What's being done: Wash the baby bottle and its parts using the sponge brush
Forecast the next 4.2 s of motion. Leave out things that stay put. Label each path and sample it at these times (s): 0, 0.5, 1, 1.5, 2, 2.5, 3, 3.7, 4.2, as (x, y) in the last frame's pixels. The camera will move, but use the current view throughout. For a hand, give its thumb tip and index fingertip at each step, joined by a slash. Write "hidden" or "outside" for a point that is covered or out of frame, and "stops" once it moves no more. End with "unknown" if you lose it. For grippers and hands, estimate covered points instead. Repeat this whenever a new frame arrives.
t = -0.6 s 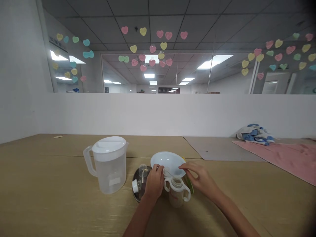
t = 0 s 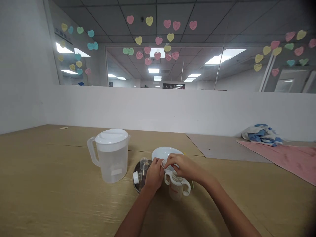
clear straw with round disc: (164, 164) (162, 159) (161, 161) (163, 161) (163, 162) (163, 161) (165, 151) (166, 153) (168, 151)
thin wire straw brush: hidden (168, 157) (166, 155) (165, 154) hidden hidden hidden (177, 144) (173, 148)
left hand: (162, 165)/(166, 164) (162, 162)/(165, 164) (162, 162)/(165, 165) (164, 163)/(166, 166) (163, 163)/(166, 166) (166, 161)/(168, 165) (167, 153)/(169, 156) (166, 154)/(167, 158) (169, 155)/(171, 156)
right hand: (175, 167)/(164, 170) (167, 154)/(174, 161) (164, 156)/(168, 161) (165, 157)/(167, 161) (161, 153)/(165, 164) (163, 154)/(168, 165) (167, 146)/(169, 156) (186, 133)/(190, 147) (176, 141)/(177, 150)

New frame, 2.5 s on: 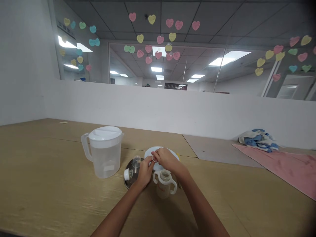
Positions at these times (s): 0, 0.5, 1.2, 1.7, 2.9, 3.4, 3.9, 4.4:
clear straw with round disc: (154, 159) (156, 150) (157, 152) (159, 150) (155, 156) (158, 167) (159, 170) (161, 171)
thin wire straw brush: hidden hidden (166, 144) (163, 148) (167, 159) stops
left hand: (155, 159)/(158, 163) (157, 152)/(159, 155) (158, 153)/(158, 157) (159, 154)/(161, 155) (155, 157)/(158, 157) (157, 171)/(164, 166) (158, 172)/(165, 167) (159, 174)/(165, 168)
right hand: (153, 153)/(157, 163) (157, 145)/(158, 155) (175, 134)/(178, 148) (166, 141)/(167, 150) (177, 159)/(176, 166) stops

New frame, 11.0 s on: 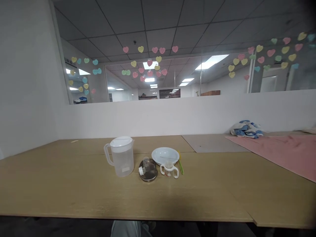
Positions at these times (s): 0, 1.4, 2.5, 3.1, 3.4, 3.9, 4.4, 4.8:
clear silicone nipple: (144, 170) hidden hidden hidden (157, 163) (149, 166) (154, 163) (153, 161)

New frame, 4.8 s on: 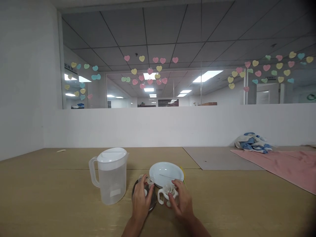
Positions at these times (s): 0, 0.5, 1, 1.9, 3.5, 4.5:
white bottle collar ring: (145, 193) (145, 193) (146, 191) (147, 187) (159, 191) (161, 190)
clear silicone nipple: (150, 181) (146, 181) (146, 189) (147, 187) (163, 192) (164, 190)
left hand: (151, 185)/(146, 175) (146, 184)/(144, 184) (143, 195)/(145, 182) (144, 179)/(145, 176) (160, 198)/(162, 186) (158, 196)/(160, 186)
right hand: (171, 193)/(172, 182) (174, 192)/(174, 182) (175, 190)/(174, 182) (176, 190)/(175, 183) (169, 199)/(163, 195) (171, 195)/(167, 189)

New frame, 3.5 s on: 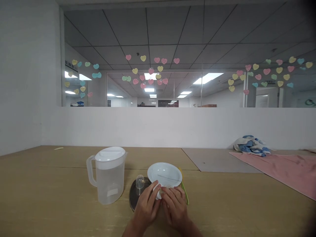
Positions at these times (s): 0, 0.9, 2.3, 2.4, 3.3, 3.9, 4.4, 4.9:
white bottle collar ring: (157, 192) (159, 190) (158, 199) (159, 200) (156, 192) (158, 195) (167, 188) (168, 189)
clear silicone nipple: (160, 192) (162, 191) (160, 198) (161, 199) (160, 192) (162, 196) (171, 190) (170, 184)
left hand: (157, 199)/(160, 187) (156, 196)/(159, 187) (160, 206)/(158, 189) (161, 206)/(159, 190) (157, 204)/(155, 186) (159, 202)/(156, 187) (164, 203)/(153, 179) (165, 203)/(161, 183)
right hand: (167, 200)/(161, 196) (169, 196)/(165, 189) (165, 201)/(162, 194) (166, 200)/(162, 194) (164, 209)/(158, 201) (166, 199)/(162, 194) (175, 196)/(173, 186) (171, 188)/(170, 182)

